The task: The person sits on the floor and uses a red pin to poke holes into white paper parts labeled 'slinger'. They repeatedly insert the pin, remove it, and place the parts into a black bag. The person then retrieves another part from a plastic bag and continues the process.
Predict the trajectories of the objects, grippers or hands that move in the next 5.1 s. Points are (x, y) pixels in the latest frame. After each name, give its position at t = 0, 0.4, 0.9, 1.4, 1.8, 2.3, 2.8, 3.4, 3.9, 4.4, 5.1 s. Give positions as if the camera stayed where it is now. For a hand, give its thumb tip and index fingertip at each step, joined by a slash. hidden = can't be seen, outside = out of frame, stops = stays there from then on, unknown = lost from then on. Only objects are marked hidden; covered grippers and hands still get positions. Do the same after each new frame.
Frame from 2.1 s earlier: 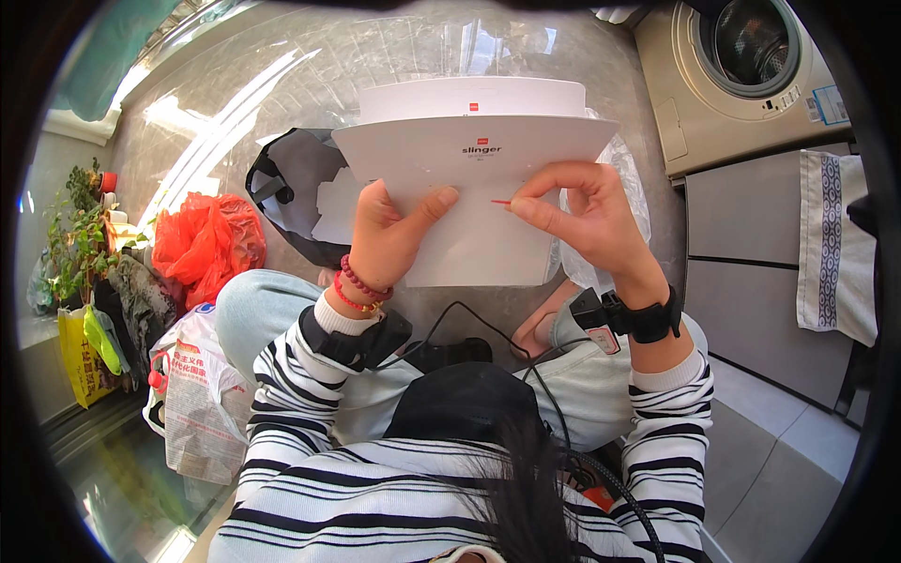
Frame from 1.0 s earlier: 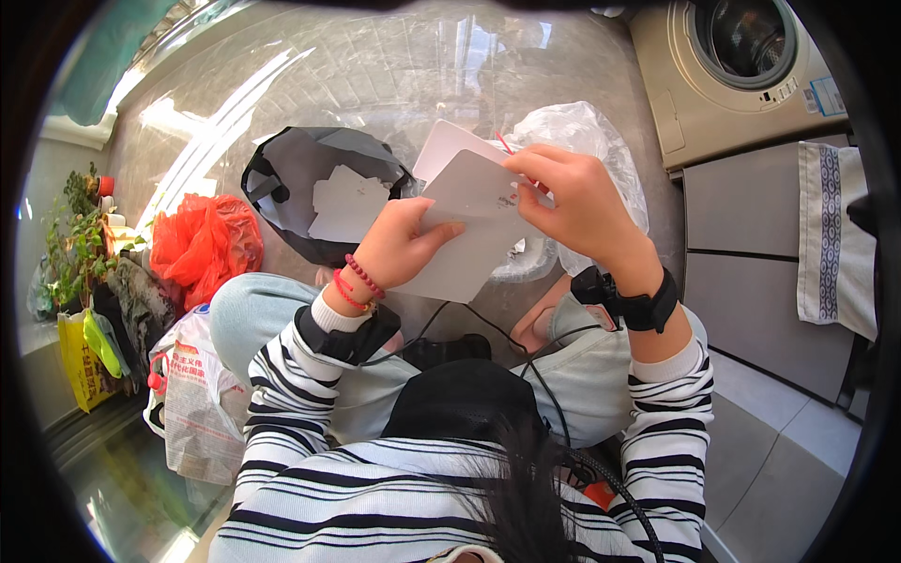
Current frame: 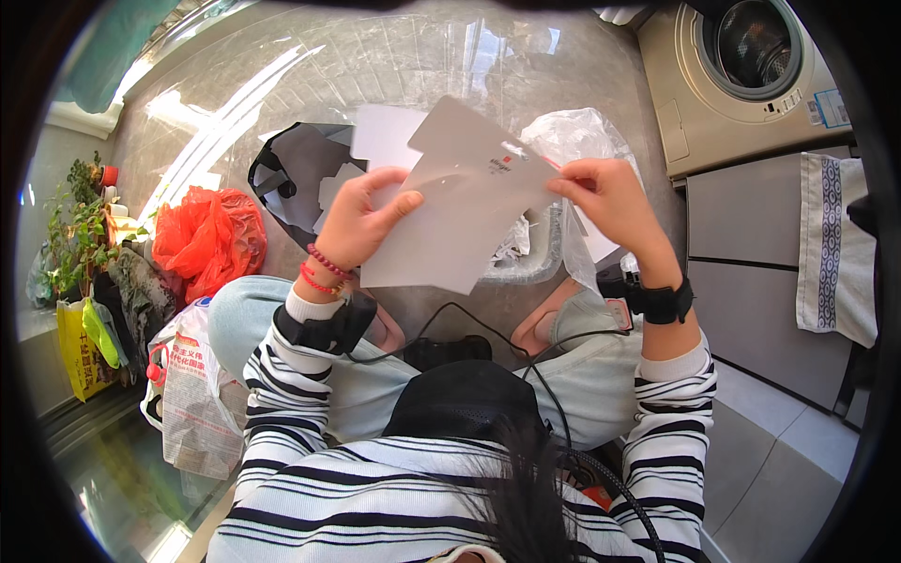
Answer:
red pin: (553, 165) (562, 155) (575, 141) (617, 108) (551, 116) (555, 129) (610, 96) (546, 135) (519, 153) (509, 179) (518, 168)
stack of white slinger cards: (408, 197) (423, 189) (461, 202) (470, 202) (481, 204) (478, 209) (482, 203) (478, 208) (475, 210) stops
white slinger card: (465, 194) (621, 71) (493, 130) hidden hidden hidden hidden hidden hidden hidden hidden
white slinger card: hidden (423, 189) (461, 205) (470, 202) (481, 204) (479, 216) (482, 206) (478, 215) (478, 223) (474, 234) (474, 235)
left hand: (419, 196)/(421, 184) (394, 198)/(346, 105) (415, 217)/(413, 174) (443, 207)/(440, 177) (467, 212)/(460, 181) (465, 210)/(400, 115) (457, 207)/(451, 180) (463, 220)/(458, 189) (458, 229)/(465, 192) (451, 233)/(459, 194) (446, 238)/(452, 202)
right hand: (555, 186)/(559, 183) (667, 127)/(664, 121) (585, 170)/(572, 161) (605, 132)/(594, 119) (536, 157)/(536, 125) (541, 162)/(548, 154) (601, 129)/(589, 104) (561, 160)/(546, 149) (539, 188)/(525, 172) (526, 211)/(512, 196) (537, 192)/(514, 192)

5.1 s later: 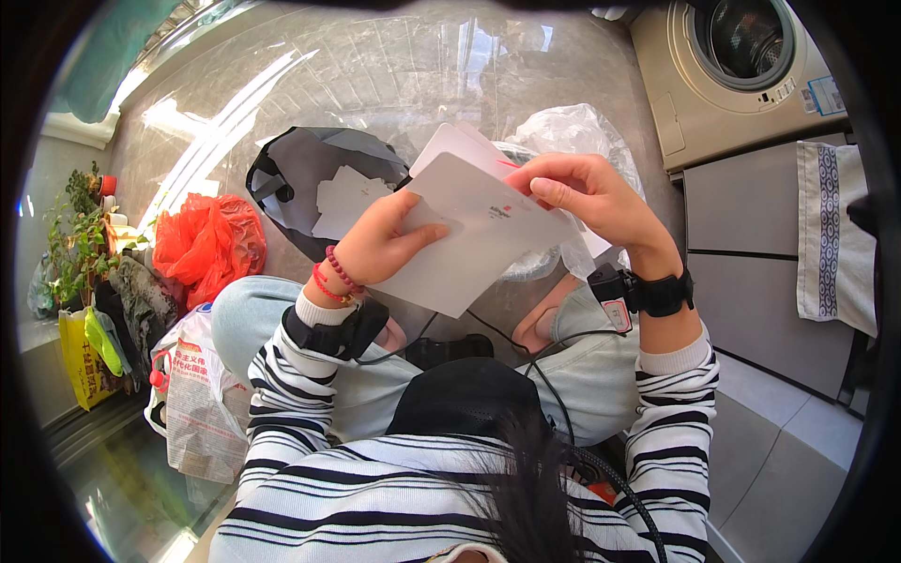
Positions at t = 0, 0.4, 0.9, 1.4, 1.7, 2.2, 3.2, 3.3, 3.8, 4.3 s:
red pin: (511, 165) (509, 163) (509, 168) (508, 172) (518, 170) hidden hidden hidden hidden (556, 125)
white slinger card: (470, 232) (469, 232) (471, 236) (470, 233) (470, 232) (469, 200) (568, 96) (525, 122) hidden hidden
left hand: (443, 236)/(447, 201) (444, 235)/(447, 198) (447, 239)/(449, 208) (445, 240)/(442, 213) (449, 239)/(449, 210) (436, 210)/(433, 180) (420, 210)/(422, 173) (430, 213)/(435, 183) (435, 209)/(441, 171) (438, 195)/(421, 132)
right hand: (531, 188)/(508, 188) (531, 184)/(505, 187) (511, 209)/(497, 198) (519, 199)/(515, 188) (524, 202)/(526, 193) (547, 176)/(547, 160) (654, 122)/(652, 113) (609, 140)/(601, 129) (570, 143)/(561, 131) (546, 160)/(543, 132)

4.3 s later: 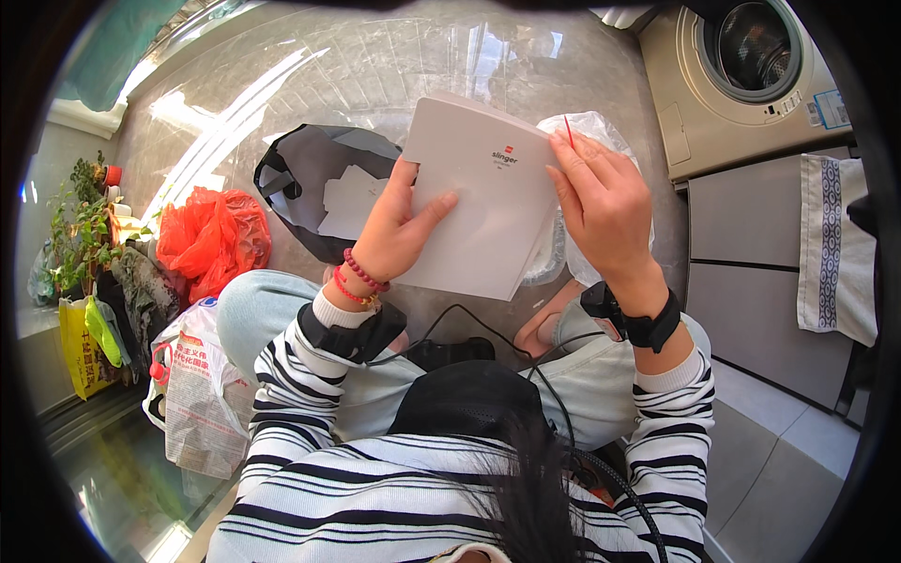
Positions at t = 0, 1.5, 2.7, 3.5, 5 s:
red pin: (569, 132) (486, 180) (502, 169) (518, 174) (508, 169)
stack of white slinger cards: (479, 200) (498, 191) (506, 194) (489, 180) (505, 190)
white slinger card: (479, 200) (498, 191) (506, 194) (489, 180) (505, 194)
left hand: (450, 197)/(435, 135) (466, 185)/(465, 163) (477, 193)/(471, 176) (457, 181)/(452, 153) (467, 193)/(456, 146)
right hand: (558, 167)/(555, 139) (507, 194)/(507, 187) (515, 179)/(525, 190) (531, 185)/(542, 189) (529, 179)/(534, 177)

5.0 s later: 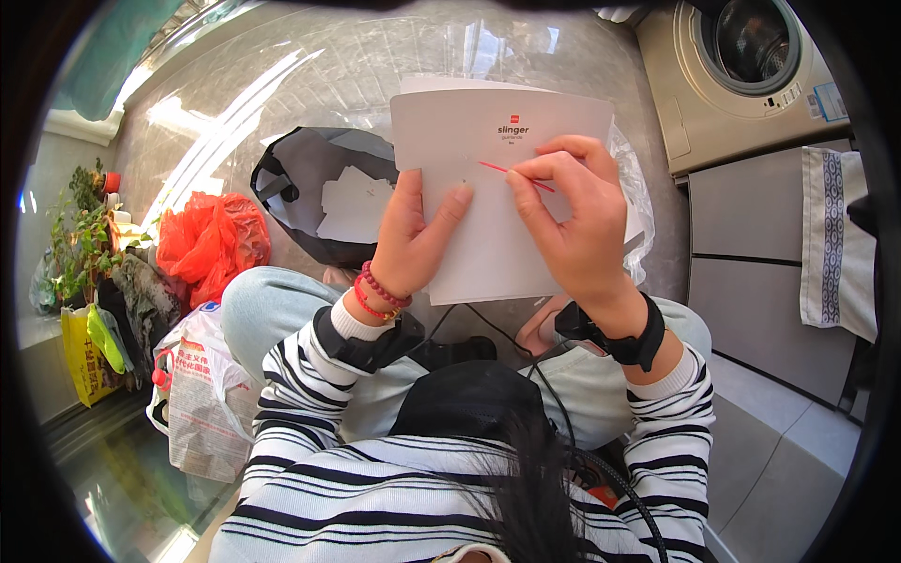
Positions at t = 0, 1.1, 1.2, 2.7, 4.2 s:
red pin: (501, 169) (482, 178) (483, 175) (550, 151) (536, 167)
stack of white slinger cards: (500, 190) (500, 194) (500, 194) (486, 182) (476, 176)
white slinger card: (500, 194) (500, 196) (500, 196) (486, 184) (476, 178)
left hand: (461, 193)/(449, 146) (462, 203)/(451, 157) (462, 202)/(451, 156) (464, 200)/(456, 180) (445, 184)/(445, 168)
right hand: (523, 178)/(528, 177) (500, 186)/(506, 183) (500, 186)/(506, 184) (560, 162)/(576, 173) (551, 182)/(563, 180)

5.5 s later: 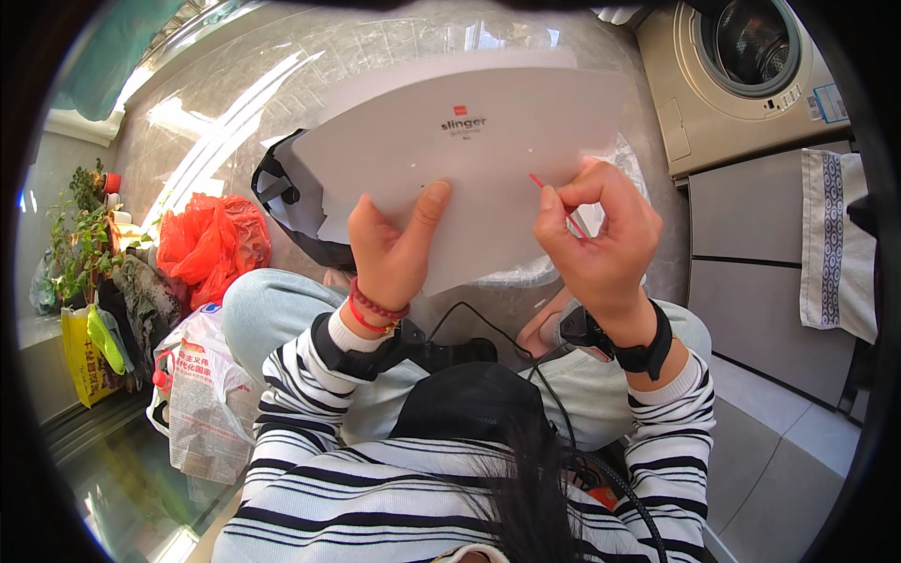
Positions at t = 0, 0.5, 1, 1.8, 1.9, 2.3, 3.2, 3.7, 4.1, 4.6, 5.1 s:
red pin: (542, 184) (526, 176) (517, 221) (533, 208) (526, 207) (605, 136) (548, 172) (552, 198) (554, 218) (561, 180) hidden
stack of white slinger cards: (462, 172) (457, 168) (470, 175) (471, 179) (475, 179) (481, 192) (475, 200) (471, 200) (473, 186) (469, 177) (392, 158)
white slinger card: (465, 177) (461, 170) (470, 182) (472, 186) (477, 189) (486, 202) (480, 232) (485, 241) (475, 250) (469, 230) (534, 169)
left hand: (430, 185)/(421, 163) (427, 184)/(424, 165) (437, 188)/(433, 168) (441, 191)/(438, 172) (443, 193)/(439, 173) (462, 207)/(463, 195) (467, 239)/(471, 221) (464, 254)/(474, 238) (457, 249)/(468, 230) (440, 235)/(442, 213) (380, 175)/(381, 157)
right hand: (556, 193)/(568, 203) (540, 188)/(552, 181) (529, 230)/(540, 225) (541, 217)/(548, 215) (541, 212)/(548, 209) (628, 138)/(634, 138) (551, 202)/(546, 190) (546, 213)/(534, 198) (544, 229)/(530, 216) (561, 209)/(562, 194) (621, 167)/(622, 156)

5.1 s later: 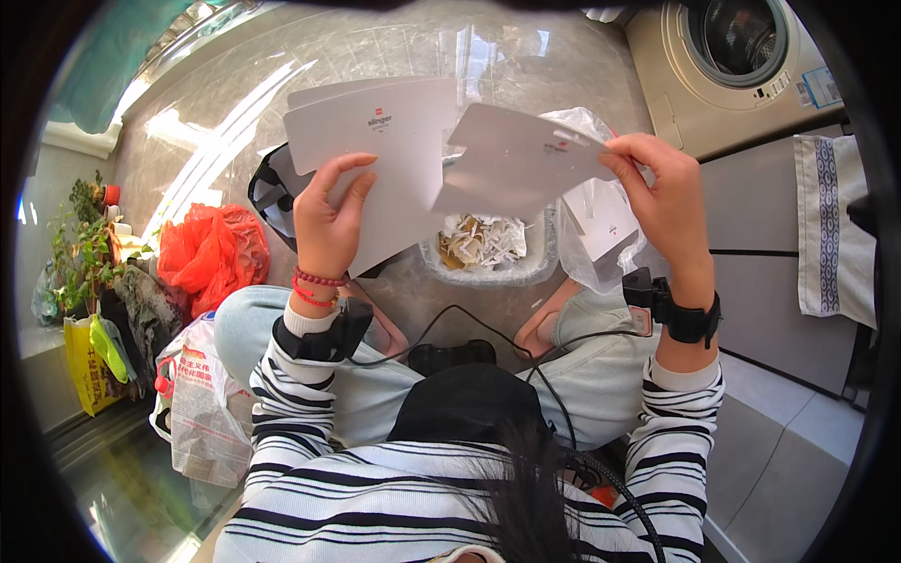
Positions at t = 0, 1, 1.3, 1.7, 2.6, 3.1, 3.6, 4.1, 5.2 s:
red pin: hidden hidden (560, 153) (561, 160) (564, 173) (567, 166) (571, 160) (569, 130) (569, 128)
stack of white slinger cards: (380, 162) (395, 178) (390, 171) (393, 170) (370, 163) (448, 206) (464, 224) (457, 203) (468, 202)
white slinger card: (518, 166) (476, 219) (475, 212) (478, 216) (459, 197) (552, 87) (487, 143) (475, 111) (468, 107)
left hand: (369, 178)/(369, 161) (423, 214)/(419, 217) (420, 211)/(416, 215) (425, 214)/(420, 218) (397, 200)/(393, 201) (408, 227)/(423, 225) (427, 243)/(444, 237) (430, 221)/(442, 209) (425, 202)/(417, 167)
right hand: (605, 160)/(606, 149) (542, 205)/(547, 196) (549, 198)/(547, 180) (534, 206)/(529, 181) (557, 201)/(559, 188) (660, 128)/(660, 118) (582, 174)/(573, 168) (549, 174)/(560, 155) (552, 154)/(555, 142)

